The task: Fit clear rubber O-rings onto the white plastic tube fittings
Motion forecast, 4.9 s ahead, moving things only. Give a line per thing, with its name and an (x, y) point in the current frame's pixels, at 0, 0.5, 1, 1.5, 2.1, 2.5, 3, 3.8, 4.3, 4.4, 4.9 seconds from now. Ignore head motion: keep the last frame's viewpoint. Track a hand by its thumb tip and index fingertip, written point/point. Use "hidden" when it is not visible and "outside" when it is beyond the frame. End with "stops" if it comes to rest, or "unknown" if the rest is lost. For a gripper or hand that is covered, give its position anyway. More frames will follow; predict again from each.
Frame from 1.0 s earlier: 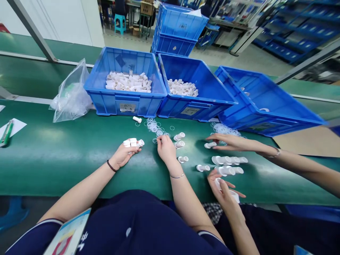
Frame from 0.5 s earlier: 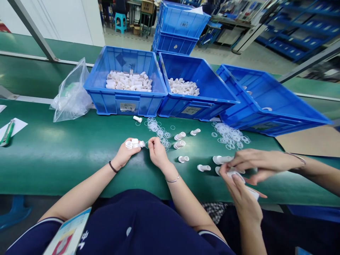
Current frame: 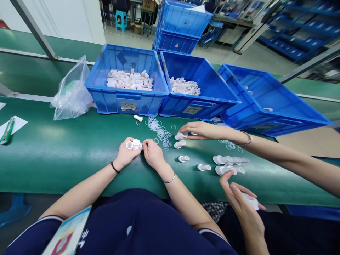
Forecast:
bunch of white plastic tube fittings: (133, 145) (132, 143) (132, 142) (136, 144) (136, 144) (136, 144) (134, 143) (148, 143) (216, 166) (215, 163) (218, 167)
left hand: (141, 149)/(136, 144) (140, 146)/(133, 140) (137, 142)/(135, 140) (141, 148)/(142, 142) (139, 146)/(140, 138) (139, 149)/(141, 135) (135, 141)/(141, 135) (137, 143)/(152, 148) (143, 149)/(152, 150) stops
right hand: (146, 144)/(142, 145) (145, 142)/(142, 142) (142, 143)/(140, 140) (143, 145)/(143, 145) (143, 146)/(145, 140) (138, 152)/(145, 138) (137, 152)/(132, 147) (156, 149)/(151, 142) (216, 163)/(217, 161) (214, 161)/(215, 158) (219, 163)/(220, 162)

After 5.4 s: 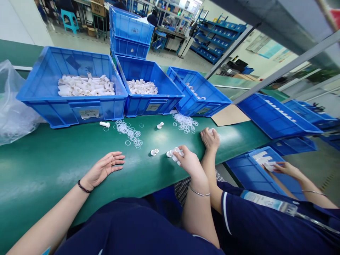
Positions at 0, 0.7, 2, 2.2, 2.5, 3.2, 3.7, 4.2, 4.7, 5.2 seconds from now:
bunch of white plastic tube fittings: (170, 152) (156, 152) hidden hidden hidden hidden hidden hidden hidden hidden
white plastic tube fitting: (105, 124) (105, 124) (105, 124) (105, 124) (107, 125) (106, 137) (107, 145) (104, 146) (106, 143) (104, 143)
clear rubber O-ring: hidden hidden hidden hidden hidden (118, 143) (113, 140) (110, 146) (112, 141) (112, 139)
left hand: (114, 156)/(121, 153) (113, 155)/(120, 153) (116, 157)/(120, 153) (114, 146)/(118, 143) (104, 128)/(110, 121) (107, 137)/(105, 131) (109, 143)/(108, 139) (108, 143)/(107, 140) (112, 143)/(110, 139) (110, 144)/(107, 141)

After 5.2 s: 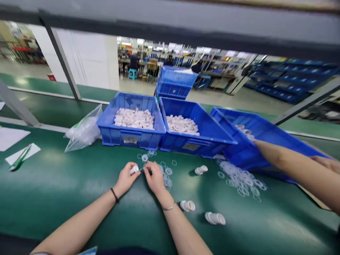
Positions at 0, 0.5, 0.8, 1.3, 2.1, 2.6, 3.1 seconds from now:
white plastic tube fitting: (134, 170) (136, 172) (136, 173) (138, 178) (135, 173) (134, 174) (135, 171)
left hand: (138, 173)/(137, 169) (141, 176)/(136, 170) (139, 176)/(138, 173) (138, 183)/(140, 176) (135, 169)/(136, 170) stops
right hand: (145, 169)/(144, 170) (143, 172)/(139, 170) (142, 172)/(138, 170) (141, 172)/(139, 172) (140, 170)/(138, 171) (138, 174)/(138, 174) (139, 176)/(137, 173)

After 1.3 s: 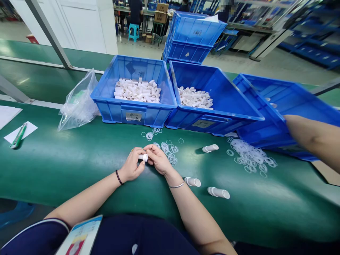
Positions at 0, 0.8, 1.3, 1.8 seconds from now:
white plastic tube fitting: (143, 157) (139, 152) (139, 153) (140, 150)
left hand: (143, 161)/(146, 155) (139, 147)/(141, 148) stops

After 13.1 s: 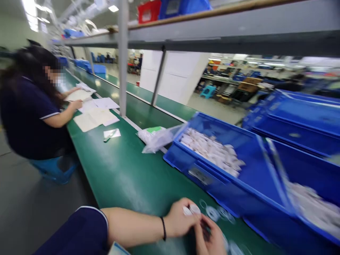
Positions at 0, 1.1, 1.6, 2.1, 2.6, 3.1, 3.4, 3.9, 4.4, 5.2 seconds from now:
white plastic tube fitting: (191, 210) (186, 212) (187, 215) (199, 222) outside outside stops
pile of clear rubber O-rings: (220, 223) (220, 223) (220, 223) (220, 223) (220, 223) (220, 223) (225, 249) (211, 235) (209, 238) (209, 233)
left hand: (203, 220)/(195, 209) (186, 197)/(196, 201) (181, 190)/(192, 201) (193, 205)/(205, 216) (201, 218)/(199, 212) (201, 222)/(198, 215) (200, 220)/(198, 216) (199, 223)/(200, 215) (198, 227)/(202, 218) (183, 197)/(185, 189)
right hand: (192, 220)/(197, 215) (189, 225)/(193, 220) (195, 236)/(197, 229) (204, 234)/(203, 231) outside outside outside/(249, 249) (209, 218)/(210, 210) (215, 211)/(217, 207) outside

